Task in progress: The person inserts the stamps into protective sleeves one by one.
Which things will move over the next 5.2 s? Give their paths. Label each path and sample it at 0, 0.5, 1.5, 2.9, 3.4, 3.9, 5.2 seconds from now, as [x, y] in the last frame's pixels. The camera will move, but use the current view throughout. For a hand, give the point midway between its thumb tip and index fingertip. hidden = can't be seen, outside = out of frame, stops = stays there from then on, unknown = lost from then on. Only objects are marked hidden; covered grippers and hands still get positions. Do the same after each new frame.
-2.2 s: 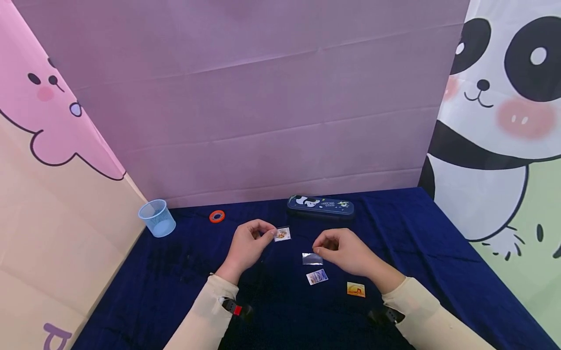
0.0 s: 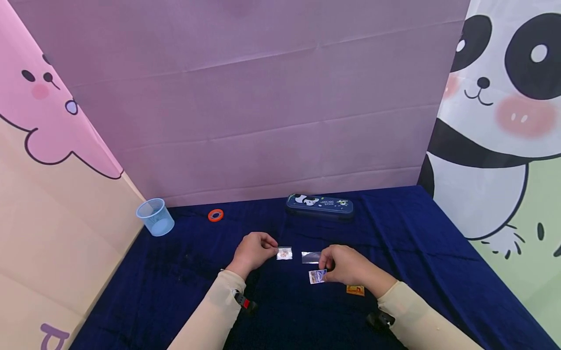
blue and purple stamp: [318, 276] [322, 270] [346, 235] [339, 235] [327, 233] [308, 225] [307, 221]
clear plastic sleeve: [311, 258] [311, 258] [311, 258] [300, 244] [294, 234] [285, 229] [288, 228]
left hand: [288, 246] [291, 243] [317, 247] [307, 238] [300, 230] [292, 222] [295, 226]
right hand: [332, 270] [336, 264] [357, 230] [351, 228] [341, 227] [325, 220] [324, 217]

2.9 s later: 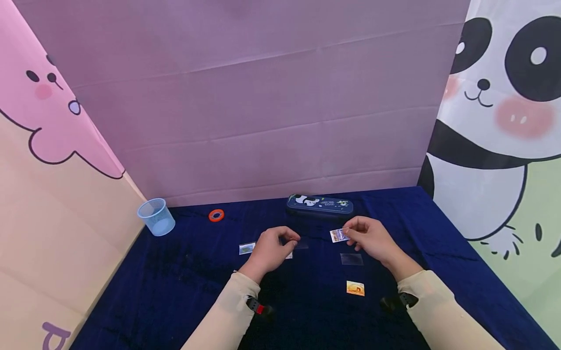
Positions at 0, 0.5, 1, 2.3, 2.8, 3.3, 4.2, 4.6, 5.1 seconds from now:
blue and purple stamp: [339, 235] [327, 233] [308, 225] [308, 221] [306, 225] [305, 228] [302, 229] stops
clear plastic sleeve: [301, 244] [295, 234] [286, 228] [289, 228] [291, 229] stops
left hand: [308, 238] [300, 230] [292, 222] stops
right hand: [352, 228] [341, 227] [325, 220] [324, 217] [321, 220] [320, 223] [319, 225] [317, 226] [321, 223]

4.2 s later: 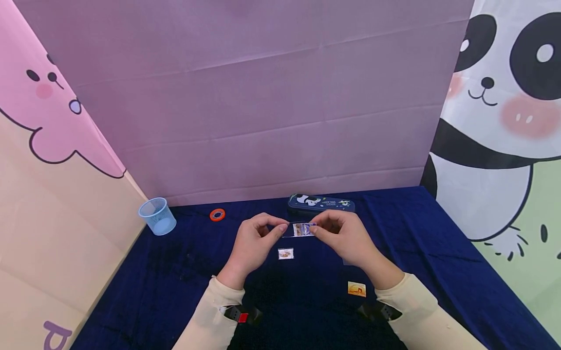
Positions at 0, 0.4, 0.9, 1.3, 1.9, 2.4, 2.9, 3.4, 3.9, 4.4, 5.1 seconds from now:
blue and purple stamp: [303, 229] [301, 231] [300, 229] [299, 230] [298, 233] [299, 233] [299, 234] [298, 233] [299, 234] [303, 236] [312, 244]
clear plastic sleeve: [295, 230] [295, 231] [295, 230] [296, 230] [297, 233] [297, 233] [297, 234] [297, 233] [298, 234] [302, 236] [312, 244]
left hand: [298, 223] [298, 224] [295, 223] [296, 223] [298, 225] [300, 226] [299, 227] [299, 226] [299, 227] [305, 229] [313, 238]
right hand: [320, 225] [318, 227] [322, 224] [321, 224] [318, 228] [318, 230] [318, 231] [318, 230] [320, 229] [344, 241] [362, 266]

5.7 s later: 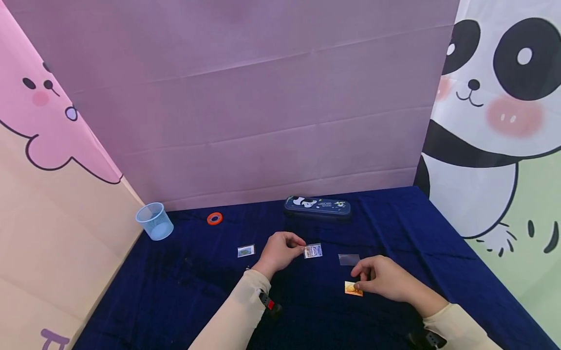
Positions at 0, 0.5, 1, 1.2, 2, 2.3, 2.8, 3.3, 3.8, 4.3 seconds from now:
yellow and orange stamp: [353, 289] [352, 288] [355, 287] [355, 287] [373, 263] [377, 257] [381, 251] stops
left hand: [314, 244] [316, 246] [317, 247] [317, 247] [331, 246] [338, 249] [350, 253] [356, 256] [356, 259] [352, 255]
right hand: [360, 278] [361, 281] [363, 283] [364, 282] [381, 258] [386, 253] [391, 247] stops

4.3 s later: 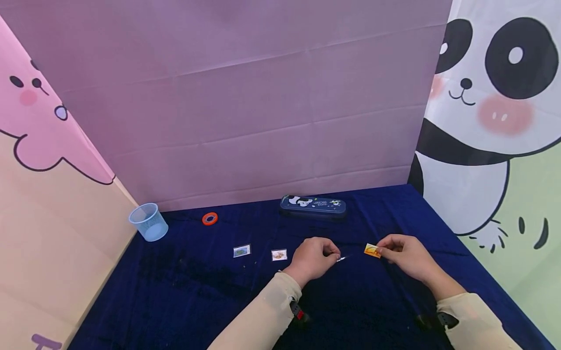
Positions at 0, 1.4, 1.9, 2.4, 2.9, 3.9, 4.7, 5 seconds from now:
yellow and orange stamp: [373, 251] [330, 233] [311, 224] [308, 222] [307, 221] [302, 224] [302, 229] [302, 231]
clear plastic sleeve: [341, 259] [298, 229] [284, 223] [283, 224] [283, 224] [286, 228] [288, 230] [290, 232]
left hand: [347, 253] [301, 227] [288, 222] [287, 223] [288, 224] [291, 227] stops
right hand: [384, 246] [342, 228] [323, 218] [320, 217] [320, 216] [315, 220] [315, 224] [314, 225]

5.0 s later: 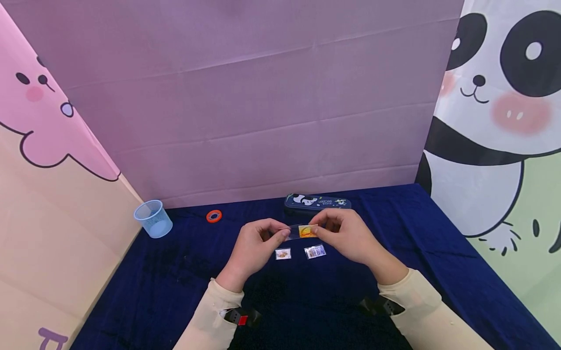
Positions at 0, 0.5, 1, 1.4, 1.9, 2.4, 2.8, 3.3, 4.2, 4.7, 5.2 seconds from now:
yellow and orange stamp: [308, 231] [303, 233] [301, 231] [300, 232] [301, 234] [300, 234] [301, 235] [304, 233] [324, 237] [332, 242] [341, 247]
clear plastic sleeve: [295, 232] [296, 233] [296, 232] [297, 232] [299, 234] [299, 234] [301, 235] [304, 233] [324, 237] [332, 242] [341, 247]
left hand: [299, 228] [298, 227] [297, 226] [297, 226] [299, 228] [299, 229] [300, 229] [303, 228] [323, 231] [333, 236] [342, 239]
right hand: [320, 226] [319, 227] [320, 225] [318, 228] [319, 232] [319, 231] [320, 231] [324, 228] [349, 208] [361, 212] [368, 215]

